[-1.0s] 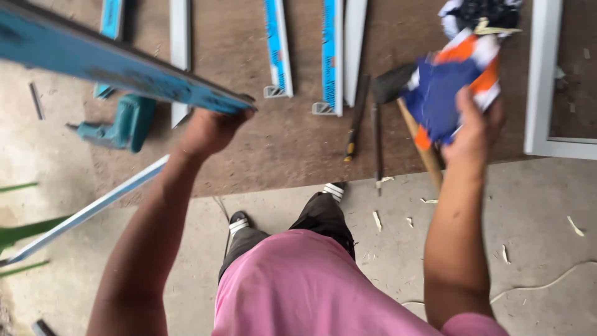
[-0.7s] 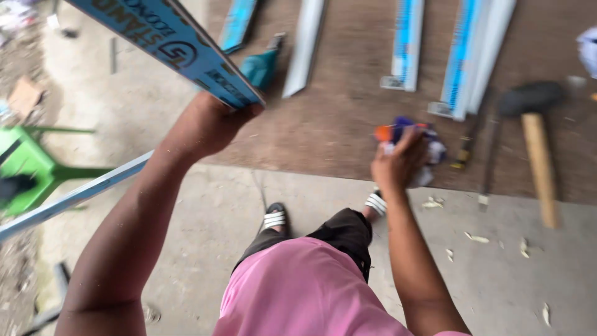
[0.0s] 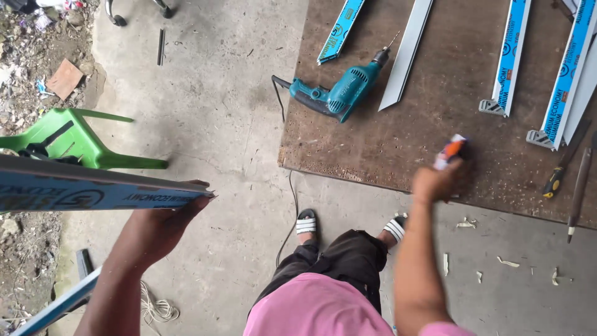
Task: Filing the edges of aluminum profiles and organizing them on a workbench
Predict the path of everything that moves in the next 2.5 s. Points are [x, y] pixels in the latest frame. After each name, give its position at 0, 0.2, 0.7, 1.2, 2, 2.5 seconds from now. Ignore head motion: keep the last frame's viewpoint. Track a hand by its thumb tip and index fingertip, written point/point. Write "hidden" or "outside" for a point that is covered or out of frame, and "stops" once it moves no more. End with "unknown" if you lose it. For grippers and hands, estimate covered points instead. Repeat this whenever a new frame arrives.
L-shaped aluminum frame with blue film: [117, 189] [133, 185] [210, 143] [533, 121] outside outside
blue, orange and white rag: [451, 153] [233, 169] [401, 150] outside outside outside
left hand: [203, 199]/[207, 189] [233, 202]/[231, 164] [272, 186]/[260, 195] [489, 186]/[474, 184] [501, 192]/[502, 187] [475, 182]/[468, 180]
right hand: [436, 168]/[462, 155] [238, 179]/[220, 179] [382, 159]/[383, 151] outside outside outside

